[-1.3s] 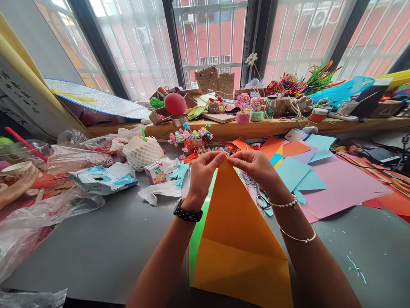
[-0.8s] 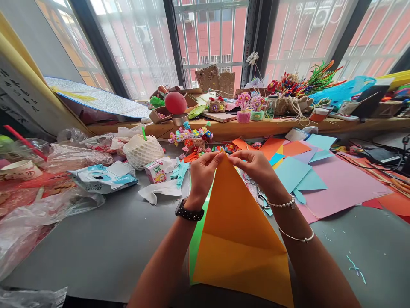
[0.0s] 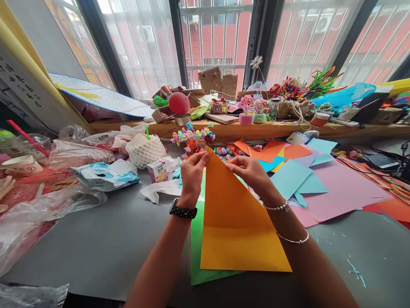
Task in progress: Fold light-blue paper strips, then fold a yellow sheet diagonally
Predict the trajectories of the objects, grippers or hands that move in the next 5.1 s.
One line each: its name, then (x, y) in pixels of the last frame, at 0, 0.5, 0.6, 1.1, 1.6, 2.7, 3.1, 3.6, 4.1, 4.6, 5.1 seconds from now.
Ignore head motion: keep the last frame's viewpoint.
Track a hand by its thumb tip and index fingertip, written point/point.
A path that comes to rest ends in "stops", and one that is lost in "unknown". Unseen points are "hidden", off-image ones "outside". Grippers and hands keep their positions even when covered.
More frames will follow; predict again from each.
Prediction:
yellow paper sheet: (234, 224) (238, 229) (238, 229) (239, 228) (218, 216) (184, 234) (188, 243) (180, 238) (178, 241) (169, 235) (169, 234)
small clear ruler: hidden hidden hidden hidden hidden (250, 197) (248, 189) (246, 180) (247, 193) (243, 203) (232, 207)
left hand: (210, 154)/(211, 152) (216, 156)/(216, 155) (217, 154)/(216, 153) (221, 164)/(222, 162) (186, 158)/(189, 157) (206, 165)/(202, 170) (225, 187)/(220, 189) (228, 196)/(228, 193) (231, 192)/(231, 194) (220, 237)/(225, 213) (220, 236)/(227, 212)
right hand: (227, 166)/(227, 169) (225, 166)/(225, 171) (224, 167)/(225, 171) (224, 166)/(223, 171) (228, 186)/(230, 190) (261, 221)/(262, 227) (248, 195)/(250, 192) (255, 188)/(252, 189) (253, 200)/(254, 205) (250, 209)/(244, 205) (238, 210)/(234, 211)

